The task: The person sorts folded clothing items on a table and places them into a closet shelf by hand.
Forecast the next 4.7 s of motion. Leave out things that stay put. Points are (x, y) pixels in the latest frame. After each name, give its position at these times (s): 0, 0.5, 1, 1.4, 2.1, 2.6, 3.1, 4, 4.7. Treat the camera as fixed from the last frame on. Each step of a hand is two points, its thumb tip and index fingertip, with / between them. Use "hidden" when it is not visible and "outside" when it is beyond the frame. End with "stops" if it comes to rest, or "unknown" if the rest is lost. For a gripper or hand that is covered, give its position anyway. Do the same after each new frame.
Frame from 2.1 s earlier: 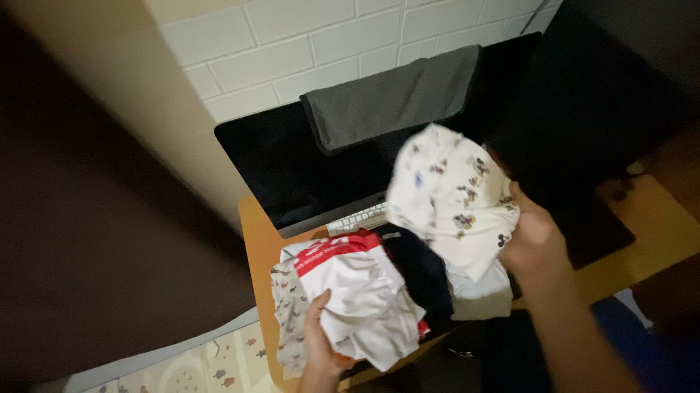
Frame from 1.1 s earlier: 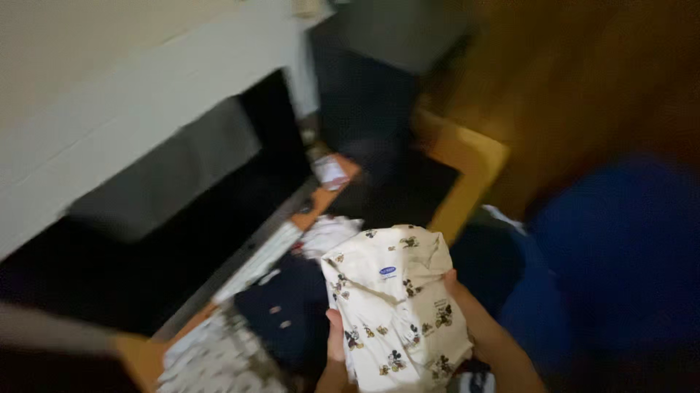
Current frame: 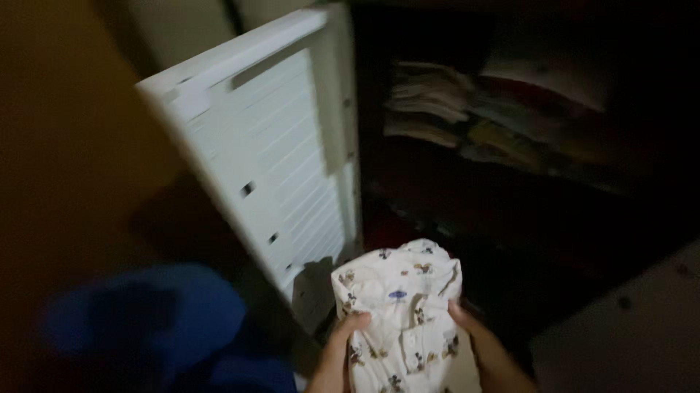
white Mickey Mouse print shirt: (402, 320) (473, 230) (491, 104) (543, 78) (630, 80) hidden hidden hidden hidden
left hand: (362, 319)/(377, 306) (450, 182)/(420, 145) (473, 60)/(454, 42) (511, 19)/(519, 30) outside/(607, 5) (607, 16)/(595, 21) (611, 37)/(593, 30) (589, 30)/outside (399, 193)/(371, 137)
right hand: (448, 299)/(438, 303) (526, 228)/(518, 221) (534, 68)/(523, 74) (615, 14)/(597, 23) outside (618, 69)/(633, 66) (599, 66)/(615, 62) (620, 53)/(646, 44) (411, 186)/(419, 116)

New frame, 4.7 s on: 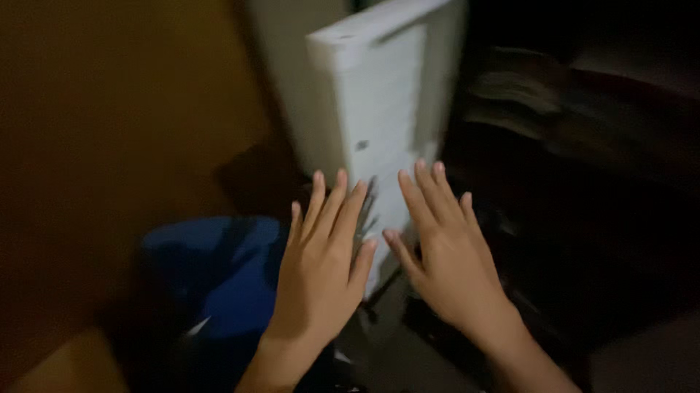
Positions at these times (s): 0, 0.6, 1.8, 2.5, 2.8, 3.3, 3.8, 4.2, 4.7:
left hand: (373, 240)/(358, 187) outside outside outside outside outside outside outside outside
right hand: (388, 234)/(408, 173) outside outside outside outside outside outside outside outside

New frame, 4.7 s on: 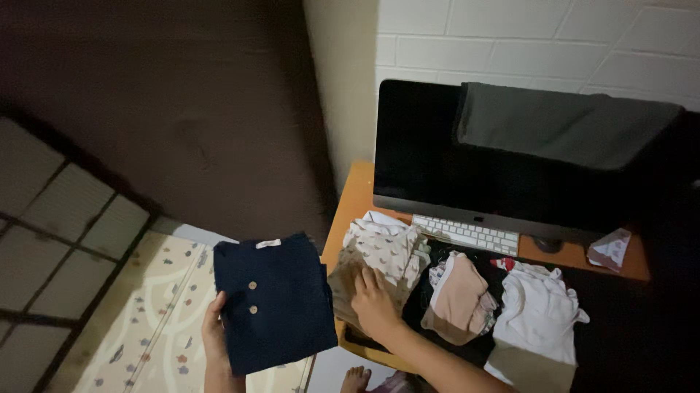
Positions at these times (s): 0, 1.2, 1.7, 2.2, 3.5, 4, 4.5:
navy buttoned top: (273, 303) (321, 316) (308, 289) (417, 288) (423, 282) stops
cream patterned top: (374, 267) (347, 267) (435, 237) (345, 275) (360, 268) (329, 289) (329, 276)
left hand: (221, 296)/(237, 290) (311, 265)/(337, 264) (272, 269)/(285, 272) (392, 275)/(405, 282) (358, 268)/(361, 254) (257, 278)/(304, 262) (307, 240)/(316, 221)
right hand: (361, 308)/(363, 298) (345, 298)/(321, 286) (425, 263)/(404, 242) (451, 312)/(459, 295) (382, 219)/(398, 209) (302, 321)/(300, 313) (348, 238)/(353, 233)

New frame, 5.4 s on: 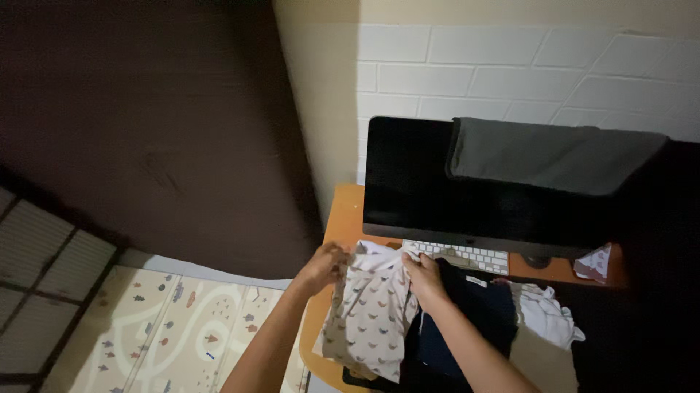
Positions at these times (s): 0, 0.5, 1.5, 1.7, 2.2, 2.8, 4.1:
cream patterned top: (370, 311) (365, 305) (311, 385) (316, 384) (287, 390) (269, 340) (347, 271)
cream patterned pants: (351, 306) (351, 306) (351, 306) (351, 306) (351, 306) (341, 336) (426, 363)
left hand: (347, 255)/(352, 256) (352, 269)/(356, 242) (285, 382)/(276, 349) (281, 387)/(269, 352) outside/(266, 354) (269, 352)/(239, 299) (347, 268)/(323, 205)
right hand: (404, 256)/(402, 256) (380, 276)/(381, 255) outside outside outside (335, 381)/(326, 344) (440, 325)/(440, 322)

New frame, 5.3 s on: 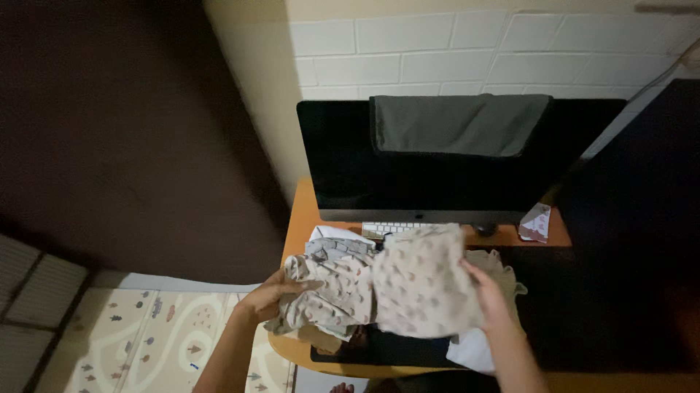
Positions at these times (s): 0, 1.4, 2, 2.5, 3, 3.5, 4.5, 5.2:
cream patterned top: (323, 295) (408, 286) (424, 294) (451, 246) (390, 301) (374, 302) stops
light gray garment: (339, 250) (339, 250) (339, 250) (339, 250) (339, 250) (283, 296) (177, 265) (232, 274)
left hand: (304, 285)/(305, 268) (376, 289)/(365, 247) (393, 282)/(366, 248) (402, 236)/(395, 228) (373, 305)/(358, 255) (309, 352)/(318, 293) (258, 280)/(296, 283) (264, 275)/(291, 273)
right hand: (462, 262)/(447, 267) (423, 284)/(428, 265) (415, 335)/(387, 355) (453, 248)/(446, 240) (406, 290)/(427, 275) (372, 300)/(373, 279) (328, 255)/(317, 240) (344, 242)/(345, 241)

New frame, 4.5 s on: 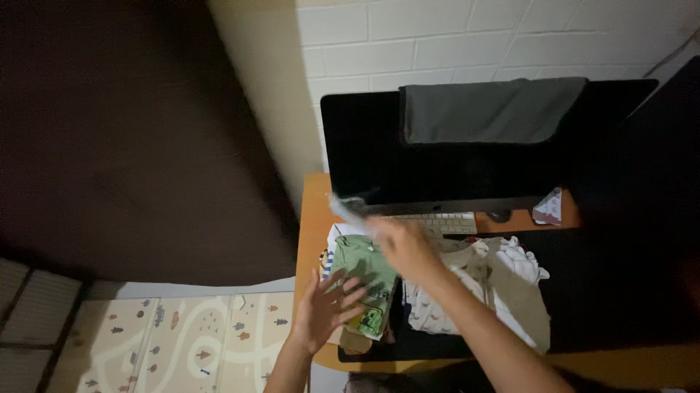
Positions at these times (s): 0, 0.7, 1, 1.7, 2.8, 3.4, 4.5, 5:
light gray garment: (355, 213) (366, 236) (365, 246) (372, 264) (377, 254) (363, 205) (364, 200) hidden
green cartoon print shirt: (366, 286) (366, 286) (366, 286) hidden hidden (380, 238) (370, 211) (405, 188)
blue and white striped garment: (327, 263) (327, 263) (327, 263) (327, 263) (327, 263) (327, 263) (357, 218) (378, 201)
left hand: (310, 266)/(344, 268) (310, 262)/(333, 260) (318, 281)/(329, 279) (339, 285)/(339, 278) (353, 294)/(346, 288) (336, 277)/(333, 273) (338, 251)/(341, 254) (354, 279)/(352, 273)
right hand: (378, 237)/(365, 223) (389, 225)/(388, 224) (373, 275)/(358, 256) (351, 283)/(349, 277) (358, 316)/(360, 286) (398, 246)/(393, 249) (381, 254)/(376, 227) (403, 222)/(402, 214)

